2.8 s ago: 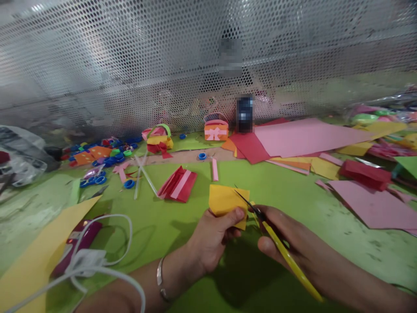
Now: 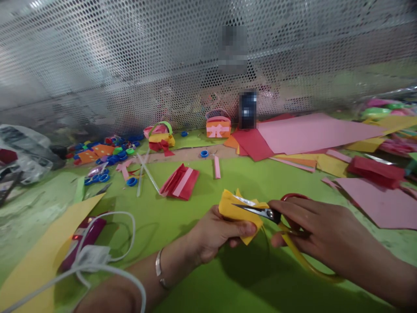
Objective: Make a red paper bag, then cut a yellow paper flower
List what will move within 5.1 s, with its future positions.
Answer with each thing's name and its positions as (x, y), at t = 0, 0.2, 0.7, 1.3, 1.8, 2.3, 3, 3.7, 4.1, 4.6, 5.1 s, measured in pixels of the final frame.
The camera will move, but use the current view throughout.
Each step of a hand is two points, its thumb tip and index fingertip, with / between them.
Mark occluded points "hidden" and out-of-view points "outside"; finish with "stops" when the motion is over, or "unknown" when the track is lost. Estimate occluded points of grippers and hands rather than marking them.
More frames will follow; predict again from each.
yellow paper flower cutout: (240, 214) (240, 214) (242, 216) (238, 208) (241, 212) (241, 213) (245, 220) (253, 224) (254, 214) (252, 210) (251, 210)
scissors with yellow and red handles: (288, 226) (288, 226) (289, 223) (290, 227) (283, 232) (282, 230) (285, 229) (297, 217) (301, 213) (318, 186) (327, 189)
left hand: (262, 229)/(253, 225) (262, 231)/(253, 226) (260, 234)/(252, 232) (259, 222)/(251, 222) (263, 227)/(255, 222) (263, 228)/(252, 225) (264, 239)/(256, 233) (255, 215)/(250, 218) (238, 197)/(244, 214) (246, 209)/(243, 211) (249, 208)/(245, 210)
right hand: (277, 233)/(267, 208) (280, 234)/(270, 208) (282, 226)/(276, 211) (269, 230)/(266, 220) (261, 232)/(261, 224) (262, 227)/(262, 223) (268, 221)/(269, 217) (269, 219)/(264, 205) (265, 211)/(266, 202) (300, 187)/(295, 179) (287, 191)/(281, 175)

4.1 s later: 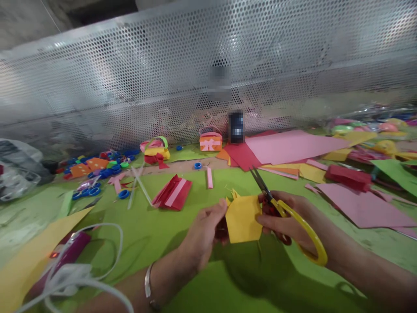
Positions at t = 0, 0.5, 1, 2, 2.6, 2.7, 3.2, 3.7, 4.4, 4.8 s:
yellow paper flower cutout: (244, 219) (243, 217) (241, 215) (251, 214) (247, 225) (247, 224) (245, 222) (258, 227) (248, 232) (246, 228)
scissors with yellow and red handles: (281, 210) (299, 189) (306, 191) (322, 196) stops
left hand: (227, 202)/(235, 221) (237, 215)/(235, 219) (239, 213)/(236, 217) (241, 213)/(249, 222) (245, 228)/(239, 213) (242, 222)/(236, 212) (232, 209)/(233, 207) (253, 225)/(244, 209) (240, 241)/(249, 216) (236, 231)/(240, 206)
right hand: (254, 215)/(255, 208) (287, 194)/(282, 186) (274, 196)/(268, 183) (260, 207)/(254, 203) (259, 214)/(252, 206) (257, 224)/(250, 211) (257, 226)/(248, 214) (255, 230)/(272, 233) (252, 224)/(247, 225) (255, 219)/(249, 214)

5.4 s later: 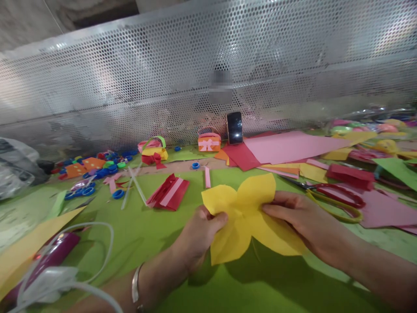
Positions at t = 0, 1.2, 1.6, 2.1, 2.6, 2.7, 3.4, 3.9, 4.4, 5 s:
yellow paper flower cutout: (248, 217) (249, 221) (237, 239) (246, 220) (247, 211) (245, 211) (239, 214) (241, 214) (241, 214) (260, 232)
left hand: (237, 215)/(235, 205) (243, 218)/(248, 218) (253, 252)/(258, 233) (253, 241)/(246, 220) (235, 223)/(236, 216) (234, 218)/(232, 209) (239, 226)/(233, 201) (241, 227)/(239, 211) (241, 223)/(238, 213) (240, 216)/(240, 211)
right hand: (257, 208)/(247, 198) (260, 208)/(252, 217) (254, 220)/(254, 228) (257, 204)/(261, 208) (255, 209)/(257, 212) (252, 215)/(255, 218) (248, 215)/(248, 207) (249, 212)/(259, 226) (249, 210)/(257, 223) (259, 214)/(256, 216)

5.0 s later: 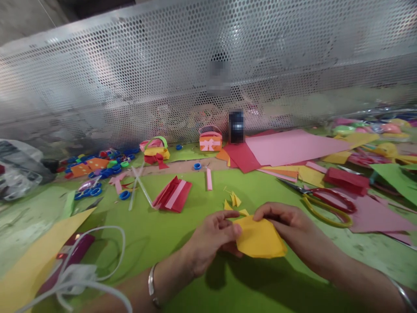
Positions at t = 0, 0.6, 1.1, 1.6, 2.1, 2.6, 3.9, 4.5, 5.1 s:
yellow paper flower cutout: (259, 238) (242, 222) (241, 222) (243, 221) (243, 219) (244, 222) (244, 221) (243, 225) (236, 219)
left hand: (241, 224)/(241, 216) (240, 223)/(235, 214) (239, 227)/(238, 228) (231, 208)/(236, 224) (233, 212)/(234, 226) (242, 228)/(239, 226) (237, 215)/(237, 223) (233, 224)/(225, 202) (242, 224)/(242, 224)
right hand: (258, 222)/(256, 223) (247, 226)/(258, 235) (247, 227)/(254, 237) (249, 225)/(256, 236) (249, 223)/(259, 234) (252, 220)/(263, 233) (253, 221)/(261, 234) (257, 216)/(253, 216) (251, 220)/(253, 219)

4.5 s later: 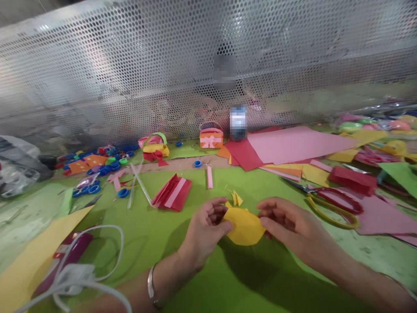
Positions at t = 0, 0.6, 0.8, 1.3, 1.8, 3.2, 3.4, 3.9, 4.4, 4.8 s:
yellow paper flower cutout: (244, 226) (238, 220) (239, 220) (241, 216) (245, 220) (245, 217) (246, 219) (243, 222) stops
left hand: (234, 225)/(226, 201) (244, 225)/(243, 225) (243, 226)/(241, 226) (236, 214)/(236, 208) (234, 217)/(239, 210) (225, 204)/(236, 208) (231, 218)/(237, 205) (232, 209)/(235, 212) (230, 207)/(234, 214) (230, 208)/(234, 210)
right hand: (260, 217)/(255, 216) (253, 221)/(255, 220) (253, 224)/(253, 224) (255, 217)/(255, 223) (257, 215)/(251, 219) (259, 212)/(253, 219) (257, 212)/(262, 232) (254, 221)/(255, 234) (255, 239)/(251, 237) (255, 236)/(253, 234)

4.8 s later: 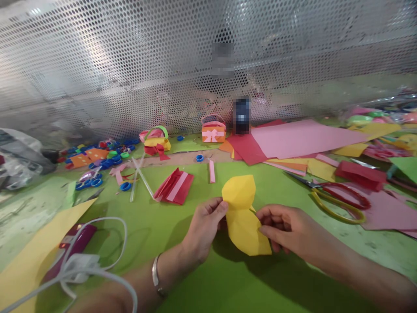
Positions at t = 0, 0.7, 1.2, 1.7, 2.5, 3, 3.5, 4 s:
yellow paper flower cutout: (244, 216) (244, 221) (240, 208) (239, 205) (231, 200) (226, 198) (238, 207) (236, 194)
scissors with yellow and red handles: (328, 195) (328, 195) (328, 195) (328, 195) (328, 195) (328, 192) (313, 190) (287, 194)
left hand: (233, 201)/(237, 204) (235, 209)/(225, 191) (233, 212)/(228, 194) (233, 205)/(225, 191) (225, 203)/(220, 195) (227, 204)/(217, 192) (233, 212)/(226, 197) (234, 203)/(229, 197)
right hand: (258, 230)/(256, 228) (260, 207)/(266, 226) (260, 208)/(264, 215) (256, 220)/(262, 228) (314, 201)/(304, 197) (354, 203)/(335, 193) (282, 211)/(282, 184) (263, 205)/(262, 192)

